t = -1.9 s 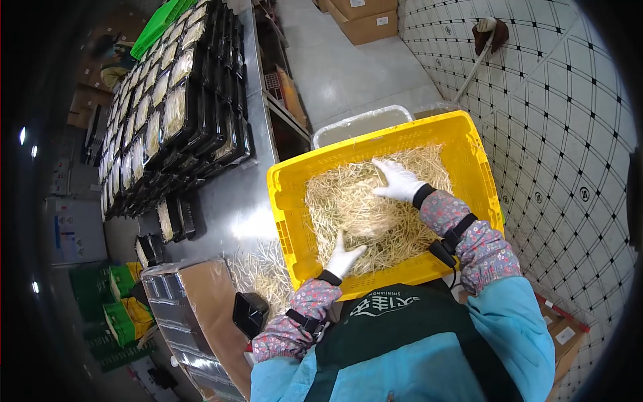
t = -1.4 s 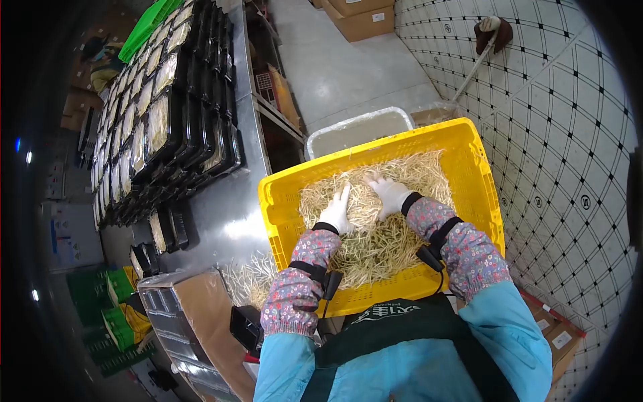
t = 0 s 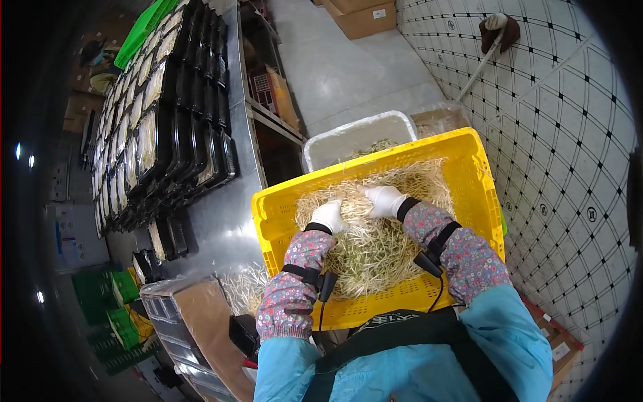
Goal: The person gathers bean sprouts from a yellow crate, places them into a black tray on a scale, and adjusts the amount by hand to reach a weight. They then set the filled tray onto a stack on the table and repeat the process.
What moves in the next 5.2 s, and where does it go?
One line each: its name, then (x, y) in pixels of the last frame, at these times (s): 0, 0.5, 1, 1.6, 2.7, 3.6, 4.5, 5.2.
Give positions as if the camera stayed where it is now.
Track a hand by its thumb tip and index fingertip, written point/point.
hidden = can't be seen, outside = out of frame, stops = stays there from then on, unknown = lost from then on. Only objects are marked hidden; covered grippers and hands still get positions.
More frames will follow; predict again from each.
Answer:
black plastic tray: (243, 334) (243, 334) (243, 334) (242, 341) (239, 345) (271, 383) (261, 390) (265, 394)
large handful of bean sprouts: (355, 206) (369, 202) (356, 204) (373, 193) (247, 325) (269, 378) (261, 386) (267, 394)
small handful of bean sprouts: hidden hidden hidden hidden hidden hidden (244, 387) (255, 319)
left hand: (348, 229)/(341, 196) (341, 239)/(351, 219) (348, 241)/(337, 227) (244, 323)/(227, 318) (236, 381)/(219, 383) outside outside (264, 332)/(258, 329)
right hand: (373, 219)/(363, 187) (389, 190)/(392, 180) (360, 223)/(371, 188) (373, 219)/(369, 198) (257, 365)/(247, 355) outside (226, 387)/(203, 373) (255, 315)/(251, 311)

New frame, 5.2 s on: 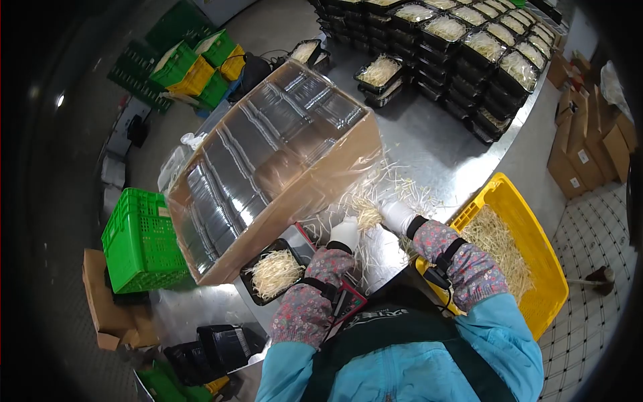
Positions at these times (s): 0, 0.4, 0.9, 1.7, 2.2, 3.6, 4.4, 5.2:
small handful of bean sprouts: (369, 215) (370, 194) (356, 218) (254, 264) (265, 274) (272, 271) (273, 268) (280, 263)
left hand: (355, 231)/(352, 222) (362, 240)/(357, 220) (358, 284)/(356, 270) (235, 284)/(230, 270) (264, 282)/(250, 268) (274, 288)/(244, 262) (263, 284)/(254, 273) (284, 283)/(265, 259)
right hand: (385, 215)/(384, 209) (381, 205)/(383, 190) (367, 231)/(364, 199) (273, 273)/(252, 250) (277, 290)/(254, 264) (304, 244)/(309, 233) (289, 266)/(286, 260) (293, 266)/(289, 255)

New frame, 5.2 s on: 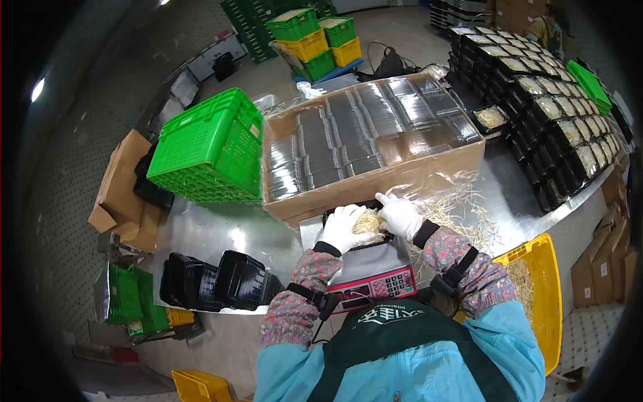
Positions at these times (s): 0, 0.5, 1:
left hand: (370, 237)/(363, 208) (358, 242)/(340, 200) (308, 251)/(288, 223)
right hand: (384, 226)/(385, 215) (429, 205)/(432, 198) (441, 214)/(442, 205)

